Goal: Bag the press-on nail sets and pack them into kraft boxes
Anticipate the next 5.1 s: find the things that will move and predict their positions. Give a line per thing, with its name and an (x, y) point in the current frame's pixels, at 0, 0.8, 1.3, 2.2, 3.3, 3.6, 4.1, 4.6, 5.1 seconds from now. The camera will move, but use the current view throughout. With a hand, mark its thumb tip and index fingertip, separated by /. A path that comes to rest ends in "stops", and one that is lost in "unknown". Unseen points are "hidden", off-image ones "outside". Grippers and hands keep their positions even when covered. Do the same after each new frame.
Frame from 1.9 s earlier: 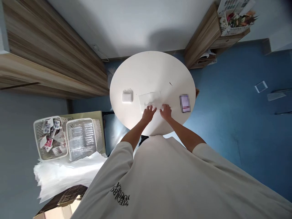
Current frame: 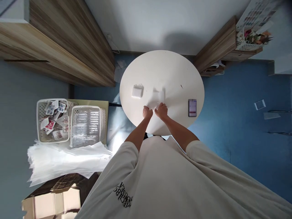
nail set in white foam bag: (156, 97) (160, 98) (161, 99) (161, 104) (158, 105) (159, 105) (157, 102) (147, 94) (148, 94)
left hand: (151, 110)/(149, 108) (158, 109)/(159, 109) (156, 116)/(160, 110) (154, 116)/(158, 109) (155, 118)/(157, 111) (154, 120)/(158, 112) (142, 121)/(143, 110) stops
right hand: (154, 108)/(159, 105) (163, 113)/(160, 108) (164, 112)/(160, 106) (162, 114)/(158, 110) (160, 107)/(161, 103) (160, 114)/(159, 109) (157, 107)/(157, 104) (149, 99)/(148, 94) (153, 112)/(154, 105)

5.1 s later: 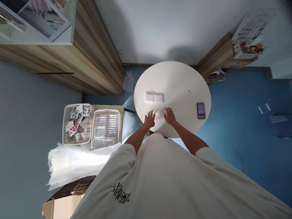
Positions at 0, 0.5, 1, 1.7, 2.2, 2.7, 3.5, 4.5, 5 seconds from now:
brown kraft mailer box: hidden (85, 208) (85, 208) (85, 208) (82, 211) (78, 212) (77, 213) (77, 211) outside
left hand: (154, 123)/(156, 114) (158, 135)/(159, 128) (156, 148)/(154, 139) (105, 203)/(101, 197) (101, 213)/(97, 206) (100, 217)/(96, 214) outside/(99, 211) (96, 218)/(99, 211) outside
right hand: (165, 115)/(165, 108) (172, 128)/(169, 122) (165, 137)/(161, 132) (116, 186)/(109, 182) (100, 203)/(95, 200) (98, 205)/(100, 198) (94, 209)/(96, 201) (97, 203)/(97, 196) (85, 214)/(81, 211)

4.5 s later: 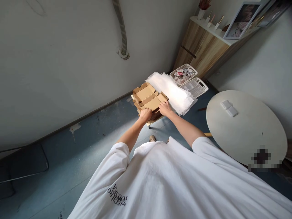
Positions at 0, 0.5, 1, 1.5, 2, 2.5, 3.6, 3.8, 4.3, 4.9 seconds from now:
brown kraft mailer box: (150, 100) (149, 97) (170, 90) (231, 99) (270, 123) (248, 126) (243, 125) (241, 125) stops
left hand: (152, 113)/(151, 113) (151, 109)/(151, 105) (163, 98)/(168, 89) (218, 101)/(225, 97) (258, 118)/(265, 118) (232, 124)/(237, 126) (230, 128)/(231, 128) (229, 129)/(231, 128) (231, 129)/(238, 125) (228, 127)/(235, 125)
right hand: (159, 108)/(158, 107) (160, 102)/(157, 100) (177, 93)/(175, 89) (235, 105)/(232, 100) (275, 130)/(269, 125) (244, 137)/(240, 134) (245, 135)/(240, 134) (248, 132)/(246, 131) (251, 135)/(246, 132) (234, 133)/(237, 129)

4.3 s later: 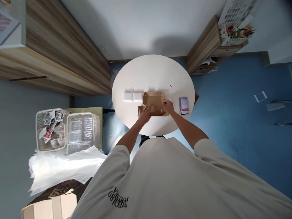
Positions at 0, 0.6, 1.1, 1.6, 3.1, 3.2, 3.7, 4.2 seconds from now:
left hand: (151, 116)/(152, 106) (149, 116)/(151, 107) (141, 113)/(142, 108) (144, 113)/(140, 109) (148, 113)/(147, 108) (151, 116)/(152, 107) stops
right hand: (165, 104)/(161, 103) (157, 116)/(155, 107) (156, 116)/(155, 107) (157, 116)/(156, 107) (156, 116)/(155, 105) (156, 116)/(155, 105) (167, 117)/(168, 107) (166, 113)/(165, 109)

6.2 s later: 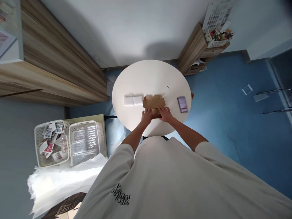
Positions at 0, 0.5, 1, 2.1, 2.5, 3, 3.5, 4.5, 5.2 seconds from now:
nail set in white foam bag: (138, 100) (138, 100) (138, 100) (138, 100) (138, 100) (138, 100) (138, 100) (139, 99) (154, 113)
nail set in white foam bag: (129, 101) (129, 101) (128, 100) (154, 114) (157, 112) (159, 112) stops
left hand: (151, 119)/(153, 109) (145, 113)/(147, 107) (128, 104)/(123, 103) (150, 114)/(152, 111) (150, 113)/(152, 111) (153, 118)/(154, 116) (137, 106)/(136, 104) (137, 102)/(135, 101) (149, 114)/(150, 109)

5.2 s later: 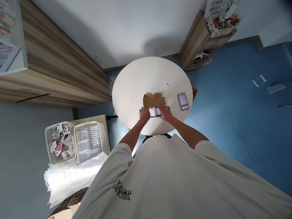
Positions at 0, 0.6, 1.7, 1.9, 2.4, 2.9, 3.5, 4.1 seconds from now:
left hand: (148, 112)/(149, 108) (145, 110)/(145, 109) (142, 98)/(145, 102) (140, 97)/(145, 101) (145, 101)/(147, 103) (148, 113)/(145, 110) (149, 115)/(149, 109) (147, 115)/(147, 105)
right hand: (160, 116)/(158, 104) (159, 116)/(158, 106) (162, 95)/(160, 99) (165, 93)/(159, 98) (163, 95)/(158, 100) (161, 110)/(162, 106) (161, 111)/(161, 110) (159, 114)/(159, 106)

